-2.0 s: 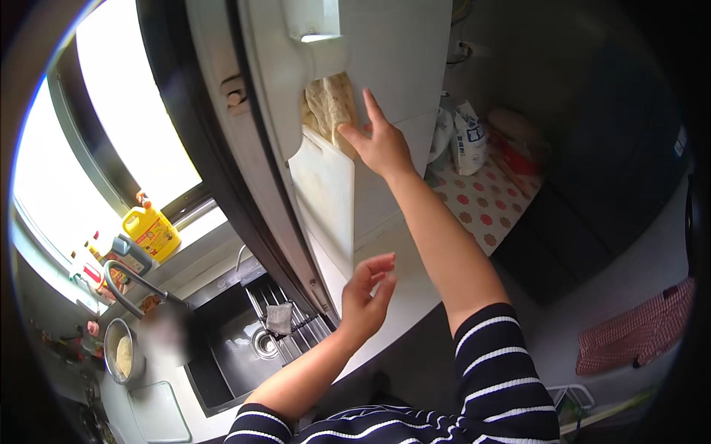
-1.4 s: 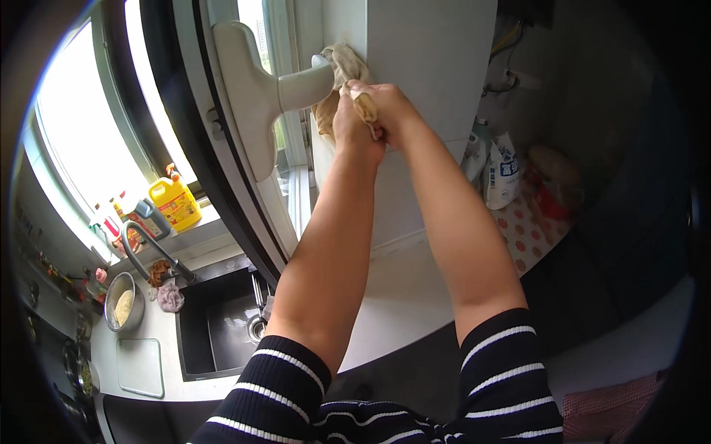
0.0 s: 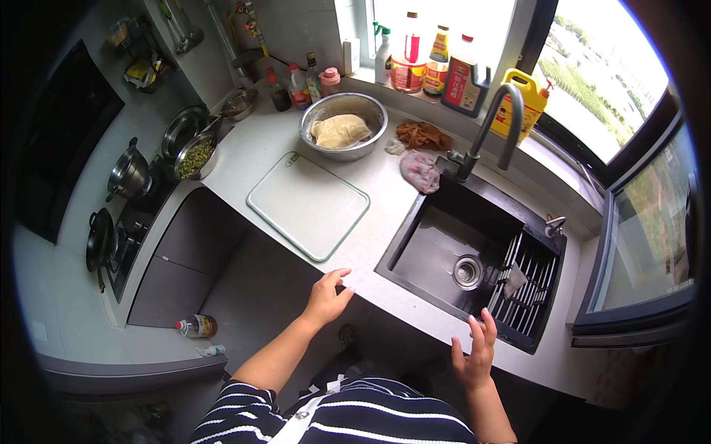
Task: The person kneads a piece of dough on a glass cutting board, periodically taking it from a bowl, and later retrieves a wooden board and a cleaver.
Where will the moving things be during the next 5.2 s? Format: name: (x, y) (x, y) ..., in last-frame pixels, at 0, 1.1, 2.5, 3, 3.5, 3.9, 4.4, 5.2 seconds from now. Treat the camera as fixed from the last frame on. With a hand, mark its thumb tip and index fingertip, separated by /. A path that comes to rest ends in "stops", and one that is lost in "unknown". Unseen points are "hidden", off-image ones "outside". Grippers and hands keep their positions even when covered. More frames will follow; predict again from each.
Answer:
lump of pale dough: (340, 132) (340, 132) (340, 132) (340, 132) (340, 132) (340, 132) (333, 130) (298, 84)
green-rimmed cutting board: (308, 206) (298, 203) (288, 193) stops
damp beige dough cloth: (339, 132) (339, 132) (368, 120) (359, 126) (369, 126) (366, 141) stops
left hand: (352, 289)/(348, 270) (256, 218)/(257, 203) (311, 152)/(318, 140) (337, 138)/(340, 117) (319, 165)/(313, 156) (315, 165)/(308, 156) (316, 163)/(308, 155) (284, 120)/(299, 129)
right hand: (456, 338)/(471, 318) (320, 237)/(327, 215) (374, 124)/(376, 123) (344, 151)/(349, 145) (356, 129)/(364, 131) (368, 143)/(373, 138) (347, 126)/(365, 131) (318, 112)/(330, 90)

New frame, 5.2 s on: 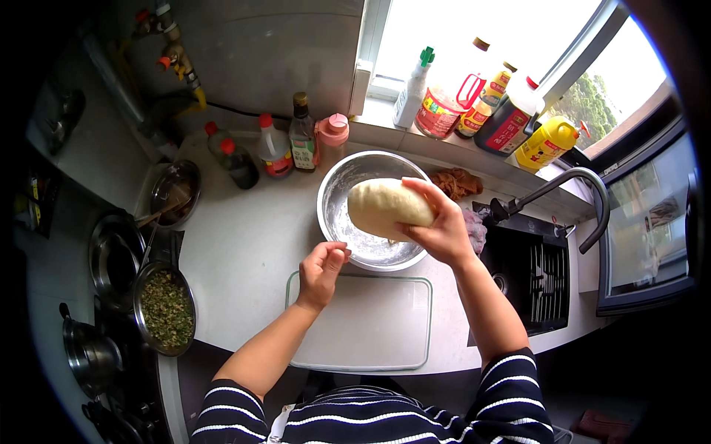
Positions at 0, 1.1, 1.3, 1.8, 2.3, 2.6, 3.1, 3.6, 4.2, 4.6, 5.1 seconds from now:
lump of pale dough: (389, 208) (354, 329) (364, 329) (338, 332) (352, 342) (350, 344) (360, 336) (355, 337) (366, 320) (356, 346) (366, 330)
left hand: (339, 253)/(346, 244) (336, 349)/(340, 308) (352, 358)/(339, 317) (343, 338)/(336, 318) (347, 341)/(333, 294) (363, 337)/(352, 319) (368, 315)/(359, 322) (361, 355)/(357, 329) (376, 302)/(365, 295) (365, 363)/(357, 333) (375, 309)/(366, 302)
right hand: (397, 227)/(403, 184) (385, 309)/(377, 317) (404, 289)/(390, 301) (326, 332)/(343, 322) (320, 352)/(328, 329) (339, 355)/(357, 322) (342, 341)/(362, 325) (345, 357)/(358, 332) (358, 327)/(375, 302) (349, 359)/(362, 335) (362, 316)/(371, 307)

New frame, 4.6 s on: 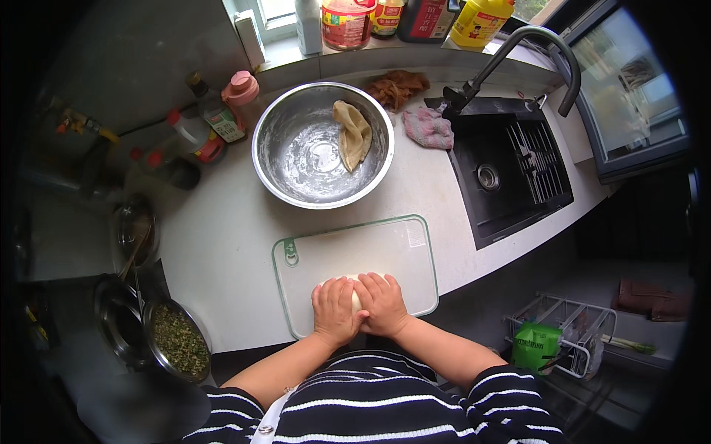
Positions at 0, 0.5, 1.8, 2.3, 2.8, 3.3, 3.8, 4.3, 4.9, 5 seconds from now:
lump of pale dough: (355, 294) (360, 273) (354, 253) (351, 288) (349, 266) (347, 262) (347, 276) (349, 264) (354, 262) (342, 268)
left hand: (371, 308)/(351, 280) (360, 247)/(349, 244) (348, 225)/(342, 230) (352, 292)/(339, 266) (338, 242)/(331, 243) (344, 276)/(332, 252) (338, 254)/(333, 257) (339, 252)/(329, 243) (353, 276)/(330, 252) (344, 280)/(321, 256)
right hand: (356, 310)/(357, 280) (351, 260)/(357, 247) (341, 268)/(351, 235) (349, 307)/(353, 263) (339, 274)/(350, 246) (353, 299)/(344, 260) (339, 285)/(345, 257) (387, 238)/(393, 226) (349, 224)/(365, 234) (330, 246)/(343, 232)

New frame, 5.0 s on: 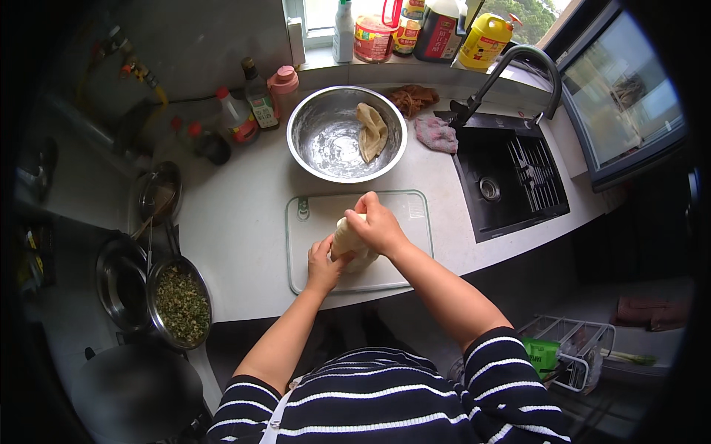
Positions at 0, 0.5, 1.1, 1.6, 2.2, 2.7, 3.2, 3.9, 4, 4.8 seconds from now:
lump of pale dough: (354, 242) (354, 247) (349, 242) (349, 254) (354, 275) (337, 250) (353, 270) (362, 239) (365, 234) (357, 271)
left hand: (353, 257)/(334, 234) (365, 250)/(340, 222) (347, 207)/(332, 211) (348, 247)/(336, 228) (364, 254)/(347, 244) (348, 244)/(331, 231) (370, 276)/(354, 258) (374, 226)/(360, 229) (372, 211)/(360, 215) (374, 255)/(363, 251)
right hand: (347, 213)/(359, 206) (343, 269)/(336, 237) (335, 227)/(332, 216) (347, 276)/(342, 226) (348, 281)/(345, 245) (335, 280)/(331, 227) (353, 285)/(357, 260) (362, 249)/(366, 230) (358, 243)/(365, 219) (364, 275)/(368, 253)

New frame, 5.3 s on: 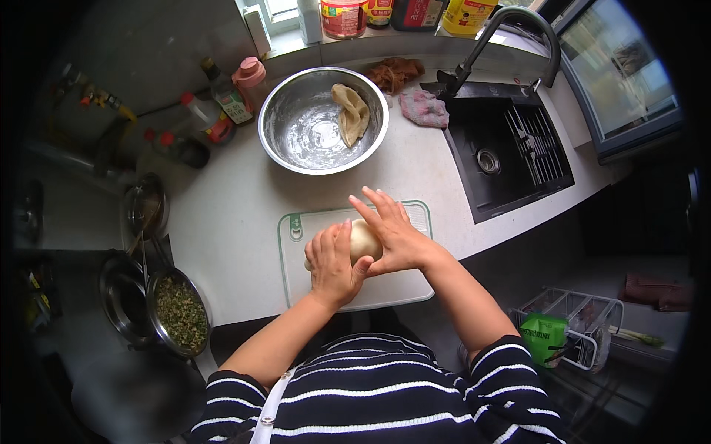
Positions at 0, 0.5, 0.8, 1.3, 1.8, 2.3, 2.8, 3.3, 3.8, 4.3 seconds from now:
lump of pale dough: (354, 244) (370, 259) (343, 263) (348, 281) (350, 250) (357, 263) (360, 258) (355, 260) (353, 265) (351, 243)
left hand: (373, 257)/(350, 226) (364, 299)/(371, 284) (346, 234)/(336, 213) (363, 252)/(354, 230) (334, 196)/(341, 194) (364, 292)/(348, 254) (367, 237)/(344, 214) (350, 244)/(348, 229) (365, 271)/(344, 237) (356, 241)/(342, 221)
right hand: (364, 264)/(357, 205) (375, 247)/(377, 235) (338, 269)/(340, 226) (348, 260)/(349, 239) (339, 246)/(345, 207) (351, 292)/(349, 260) (356, 242)/(351, 216) (354, 271)/(354, 229) (350, 279)/(348, 248) (345, 245)/(345, 225)

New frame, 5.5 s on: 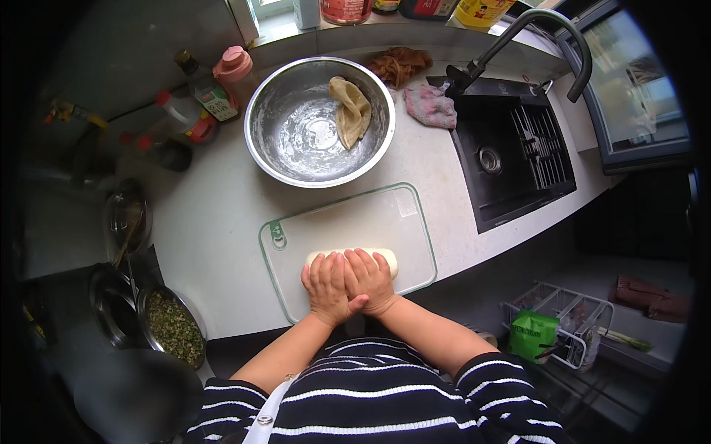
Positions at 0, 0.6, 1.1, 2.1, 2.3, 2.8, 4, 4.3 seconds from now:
lump of pale dough: (351, 266) (350, 239) (348, 266) (349, 241) (338, 230) (347, 255) (346, 282) (339, 259)
left hand: (369, 297)/(339, 257) (362, 209)/(340, 209) (358, 277)/(343, 248) (348, 219)/(338, 218) (349, 259)/(335, 222) (345, 284)/(322, 244) (346, 248)/(330, 226) (339, 208)/(329, 200)
right hand: (343, 277)/(343, 259) (336, 226)/(345, 216) (356, 277)/(356, 242) (338, 234)/(349, 226) (341, 257)/(338, 211) (376, 241)/(379, 247) (331, 256)/(331, 236) (324, 224)/(329, 207)

